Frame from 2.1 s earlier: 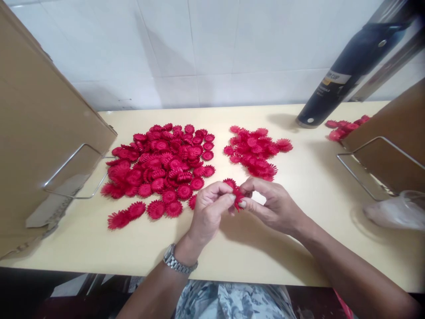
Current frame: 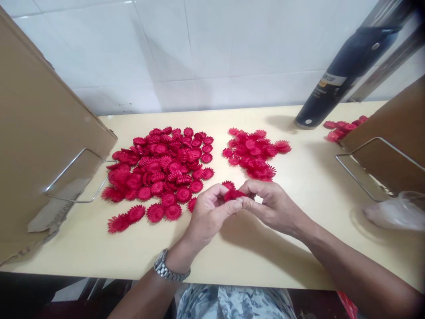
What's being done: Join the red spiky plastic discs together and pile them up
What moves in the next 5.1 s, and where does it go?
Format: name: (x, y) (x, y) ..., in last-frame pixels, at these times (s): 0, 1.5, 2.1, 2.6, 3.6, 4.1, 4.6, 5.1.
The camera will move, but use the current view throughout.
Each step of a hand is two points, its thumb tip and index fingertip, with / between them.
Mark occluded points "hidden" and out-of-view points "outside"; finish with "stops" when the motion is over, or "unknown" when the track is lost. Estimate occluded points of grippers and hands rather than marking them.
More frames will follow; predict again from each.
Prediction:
stack of red spiky plastic discs: (231, 191) (228, 191) (228, 194) (254, 173) (244, 191) (241, 183) (235, 189) (238, 191)
left hand: (242, 201)/(234, 202) (234, 202)/(230, 206) (226, 197)/(222, 202) (244, 178)/(248, 172) (243, 192)/(246, 193) (238, 188)/(241, 180) (234, 184)/(233, 181) (236, 188)/(237, 180)
right hand: (238, 200)/(241, 208) (236, 198)/(238, 206) (257, 175)/(258, 180) (259, 177)/(259, 184) (243, 190)/(248, 200) (243, 188)/(253, 197) (239, 191)/(235, 192) (242, 187)/(240, 190)

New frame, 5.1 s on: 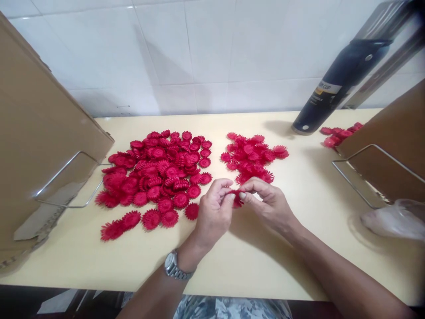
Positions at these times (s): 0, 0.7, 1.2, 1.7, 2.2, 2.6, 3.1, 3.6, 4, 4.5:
stack of red spiky plastic discs: (237, 198) (245, 198) (238, 196) (223, 188) (237, 192) (240, 191) (240, 194) (239, 195) (236, 194) (226, 181)
left hand: (235, 195)/(236, 186) (245, 201)/(245, 201) (237, 195)/(238, 203) (221, 182)/(218, 186) (235, 192)/(236, 195) (234, 193)/(233, 187) (241, 197)/(239, 187) (241, 198)/(243, 199) (237, 197)/(236, 199) (230, 178)/(230, 180)
right hand: (240, 194)/(239, 197) (241, 193)/(250, 204) (240, 202)/(242, 201) (266, 175)/(266, 176) (233, 201)/(238, 202) (244, 192)/(243, 200) (241, 192)/(242, 199) (237, 191)/(246, 204) (241, 198)/(241, 202) (265, 170)/(263, 173)

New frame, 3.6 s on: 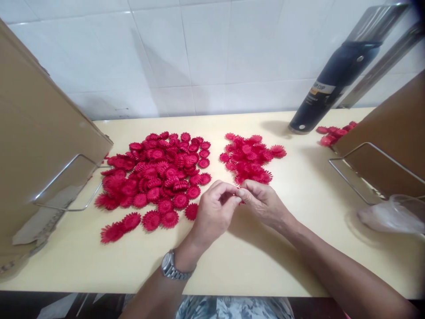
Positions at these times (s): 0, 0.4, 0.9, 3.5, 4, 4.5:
stack of red spiky plastic discs: (238, 194) (235, 193) (225, 180) (237, 201) stops
left hand: (240, 197)/(242, 198) (236, 196)/(235, 198) (229, 178)/(229, 179) unknown
right hand: (236, 190)/(245, 203) (240, 197)/(240, 201) (263, 169)/(261, 172) (247, 195)/(243, 199) stops

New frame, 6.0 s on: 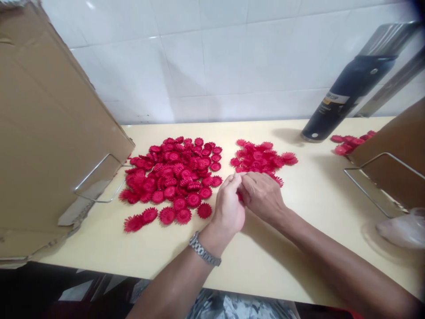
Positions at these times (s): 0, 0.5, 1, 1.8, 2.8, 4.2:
left hand: (240, 175)/(245, 182) (245, 165)/(242, 151) (224, 154)/(243, 142) (224, 150)/(239, 141) (226, 156)/(242, 148) (235, 166)/(247, 169)
right hand: (239, 182)/(241, 193) (251, 145)/(242, 141) (239, 152)/(232, 144) (246, 151)/(235, 136) (240, 164)/(235, 136) (256, 140)/(237, 141)

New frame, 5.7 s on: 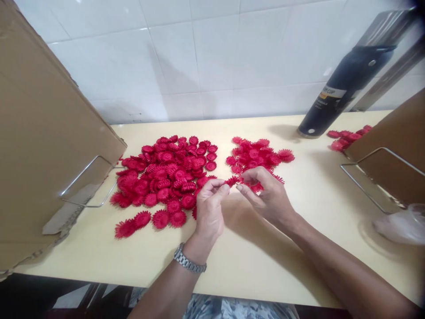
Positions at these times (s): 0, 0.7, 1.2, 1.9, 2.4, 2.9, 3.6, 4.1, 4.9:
stack of red spiky plastic discs: (232, 183) (234, 189) (236, 192) (235, 192) (236, 188) (236, 189) (223, 188) (238, 196) (234, 176)
left hand: (229, 185)/(226, 185) (238, 194)/(236, 194) (241, 197)/(236, 199) (239, 198)/(237, 201) (234, 194)/(232, 200) (233, 197)/(231, 206) (223, 190)/(219, 196) (237, 194)/(239, 203) (235, 176)/(241, 170)
right hand: (239, 186)/(239, 183) (240, 191)/(238, 194) (240, 195)/(242, 199) (239, 197)/(240, 200) (244, 185)/(251, 187) (241, 190)/(244, 193) (254, 174)/(262, 181) (235, 202)/(246, 204) (255, 176)/(253, 184)

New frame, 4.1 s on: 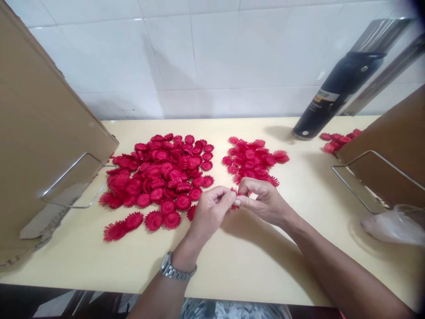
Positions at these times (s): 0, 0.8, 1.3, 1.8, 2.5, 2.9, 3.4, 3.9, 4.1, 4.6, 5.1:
stack of red spiky plastic discs: (234, 198) (231, 177) (236, 185) (232, 187) (236, 193) (237, 193) (237, 188) (237, 188) (241, 194) (227, 184) (228, 196)
left hand: (234, 195)/(236, 205) (232, 177)/(237, 170) (239, 189)/(238, 185) (233, 187)/(224, 200) (238, 193)/(237, 202) (239, 194)/(237, 197) (234, 191)/(231, 196) (239, 194)/(235, 203) (242, 199)/(237, 206) (220, 186)/(218, 192) (241, 198)/(242, 193)
right hand: (232, 204)/(242, 206) (252, 177)/(249, 185) (237, 189)/(239, 187) (235, 194)/(240, 193) (243, 196)/(241, 203) (241, 192)/(243, 199) (247, 182)/(252, 191) (237, 201)/(242, 197) (246, 197)/(247, 200) (247, 177)/(259, 190) (242, 188)/(251, 198)

